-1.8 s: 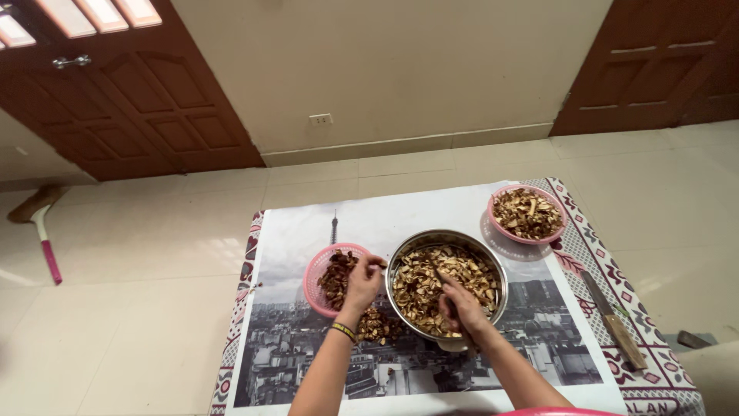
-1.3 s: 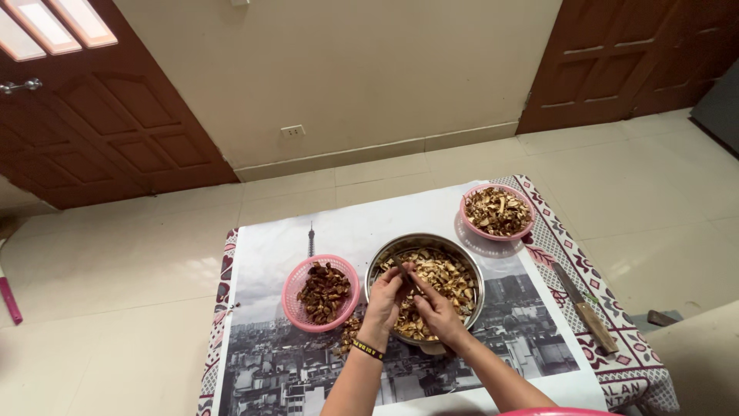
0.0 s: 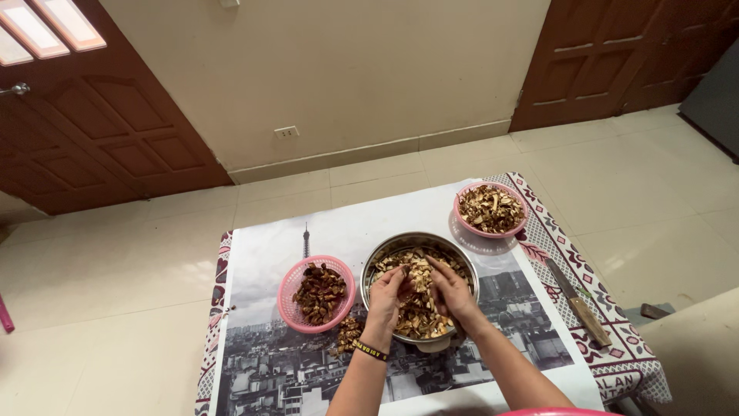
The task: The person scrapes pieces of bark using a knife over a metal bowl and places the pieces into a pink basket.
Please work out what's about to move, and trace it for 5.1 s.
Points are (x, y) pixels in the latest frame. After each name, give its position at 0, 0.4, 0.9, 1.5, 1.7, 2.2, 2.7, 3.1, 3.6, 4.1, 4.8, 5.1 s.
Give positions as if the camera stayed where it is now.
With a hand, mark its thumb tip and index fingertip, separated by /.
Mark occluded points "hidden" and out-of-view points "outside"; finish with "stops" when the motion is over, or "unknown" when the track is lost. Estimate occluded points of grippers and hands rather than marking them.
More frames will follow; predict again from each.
dark-bladed knife: (440, 295) (436, 294) (427, 298) (392, 303) (377, 308) (348, 331) (359, 335) (345, 330) (362, 329) (362, 341) (408, 295) (413, 294)
small brown bark piece: (404, 274) (399, 272) (403, 271) (366, 294) (360, 301) (333, 325) (339, 321) (332, 327) (325, 325) (334, 321) (387, 283) (394, 279)
left hand: (400, 273)/(405, 269) (406, 273)/(408, 262) (405, 273)/(408, 260) (381, 292)/(383, 283) (368, 303)/(370, 297) (330, 313)/(339, 307) (334, 317)/(343, 311) (325, 316)/(339, 309) (319, 322)/(327, 316) (333, 323)/(337, 315) (390, 277)/(397, 269) (396, 275)/(402, 269)
right hand: (433, 274)/(428, 258) (431, 282)/(418, 268) (422, 288)/(416, 265) (390, 311)/(383, 283) (377, 312)/(370, 297) (351, 340)/(339, 309) (351, 322)/(341, 313) (343, 338)/(334, 312) (354, 321)/(345, 303) (355, 330)/(340, 311) (408, 308)/(402, 277) (412, 304)/(407, 273)

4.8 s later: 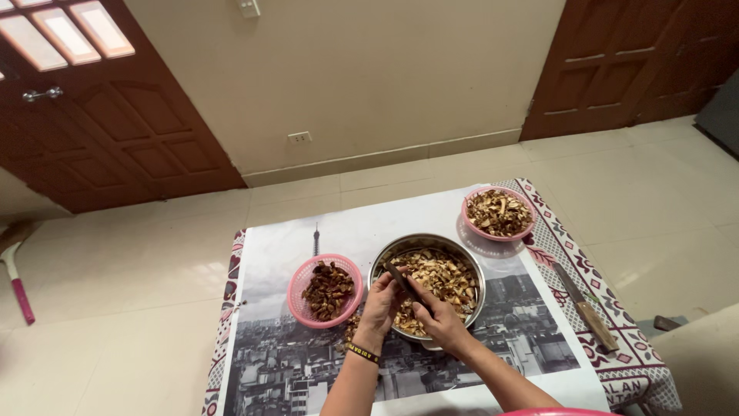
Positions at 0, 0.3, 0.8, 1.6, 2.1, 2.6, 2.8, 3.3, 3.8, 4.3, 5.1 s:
dark-bladed knife: (416, 295) (420, 293) (434, 299) (438, 299) (432, 296) (442, 293) (441, 295) (429, 296) stops
small brown bark piece: (395, 283) (402, 279) (401, 274) (402, 273) (403, 267) (402, 265) (402, 266) (403, 268) (413, 273) stops
left hand: (398, 277)/(405, 269) (404, 275)/(409, 269) (408, 274)/(404, 266) (410, 271)/(405, 265) (411, 267)/(411, 262) (410, 262)/(406, 259) (406, 263)/(406, 259) (409, 265)/(410, 261) stops
right hand: (415, 307)/(410, 276) (419, 303)/(415, 272) (430, 282)/(423, 266) (434, 283)/(423, 269) (428, 285)/(421, 265) (438, 273)/(426, 260) (435, 277)/(429, 257) (424, 283)/(418, 265) stops

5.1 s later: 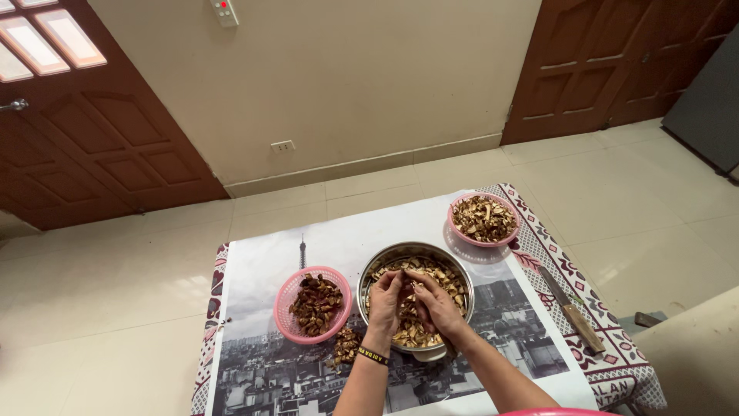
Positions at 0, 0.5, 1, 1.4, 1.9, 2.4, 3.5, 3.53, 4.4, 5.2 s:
dark-bladed knife: (420, 303) (431, 302) (413, 289) (425, 300) (421, 302) (420, 302) (414, 291) (414, 291) (430, 308) (430, 313)
left hand: (398, 276)/(402, 274) (391, 272)/(397, 274) (397, 273)/(401, 274) (402, 273)/(406, 274) (395, 274)/(402, 274) (401, 276)/(406, 275) (398, 275)/(406, 275) (399, 275)/(407, 275) (398, 281)/(396, 278) (312, 289)/(310, 278)
right hand: (417, 287)/(406, 273) (425, 285)/(416, 264) (410, 293)/(405, 266) (422, 283)/(406, 275) (419, 291)/(411, 269) (414, 286)/(405, 272) (411, 290)/(406, 269) (412, 290)/(406, 270) (420, 289)/(418, 272) (422, 298)/(416, 284)

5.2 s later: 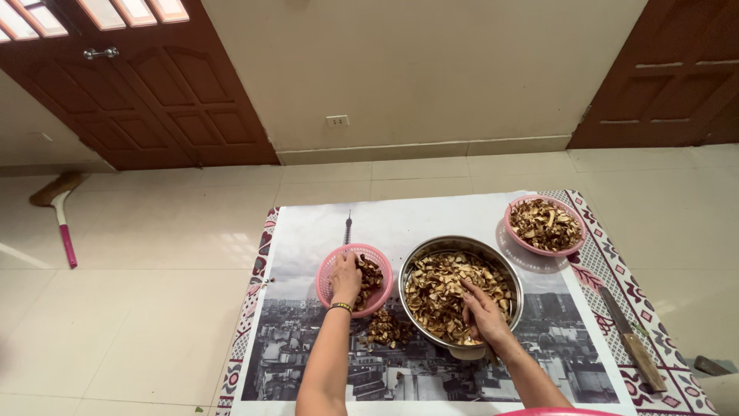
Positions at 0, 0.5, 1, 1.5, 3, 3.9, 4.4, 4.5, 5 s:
dark-bladed knife: (472, 313) (465, 316) (458, 294) (457, 295) (474, 303) (481, 303) (460, 290) (459, 290) (485, 305)
small brown bark piece: hidden (401, 265) (442, 276) (438, 278) (450, 274) (448, 272) (442, 275) (443, 275) (448, 274)
left hand: (355, 266)/(355, 256) (403, 270)/(408, 259) (437, 273)/(452, 263) (439, 274)/(443, 269) stops
right hand: (467, 296)/(462, 281) (459, 296)/(451, 278) (455, 306)/(457, 271) (454, 303)/(455, 270) (472, 284)/(466, 268) (479, 282)/(477, 264) (457, 295)/(454, 270) (457, 289)/(452, 269) (482, 283)/(480, 265)

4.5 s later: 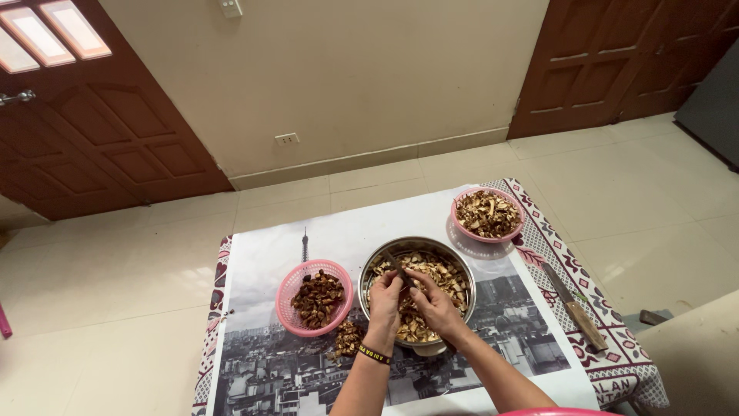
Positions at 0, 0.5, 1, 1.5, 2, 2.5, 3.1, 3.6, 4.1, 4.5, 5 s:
dark-bladed knife: (413, 290) (440, 300) (416, 290) (413, 289) (430, 292) (412, 291) (424, 297) (410, 294) (410, 294) (432, 300) (412, 295)
right hand: (411, 290)/(405, 271) (434, 279)/(431, 263) (415, 290)/(406, 270) (413, 293)/(407, 272) (426, 275)/(413, 272) (412, 296)/(406, 274) (420, 281)/(409, 271) (408, 294)/(402, 268) (408, 292)/(402, 272) (423, 275)/(412, 269) (410, 295)/(404, 273)

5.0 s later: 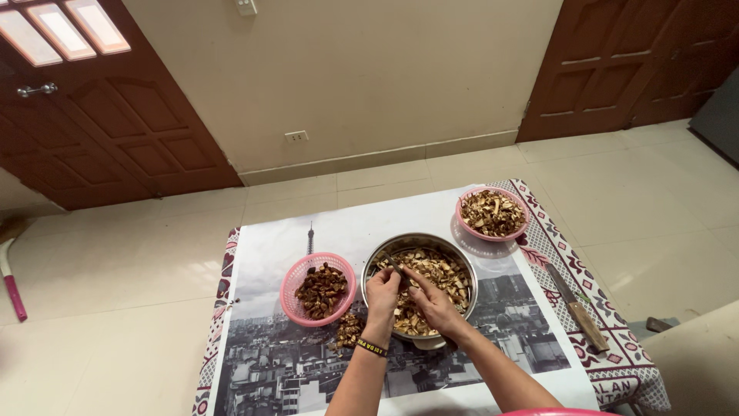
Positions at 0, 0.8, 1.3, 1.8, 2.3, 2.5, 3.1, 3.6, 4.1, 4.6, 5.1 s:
right hand: (411, 290)/(405, 268) (408, 289)/(401, 265) (415, 279)/(403, 273) (415, 284)/(410, 262) (414, 286)/(410, 262) (409, 289)/(402, 265) (424, 274)/(408, 271) (408, 288)/(404, 266) stops

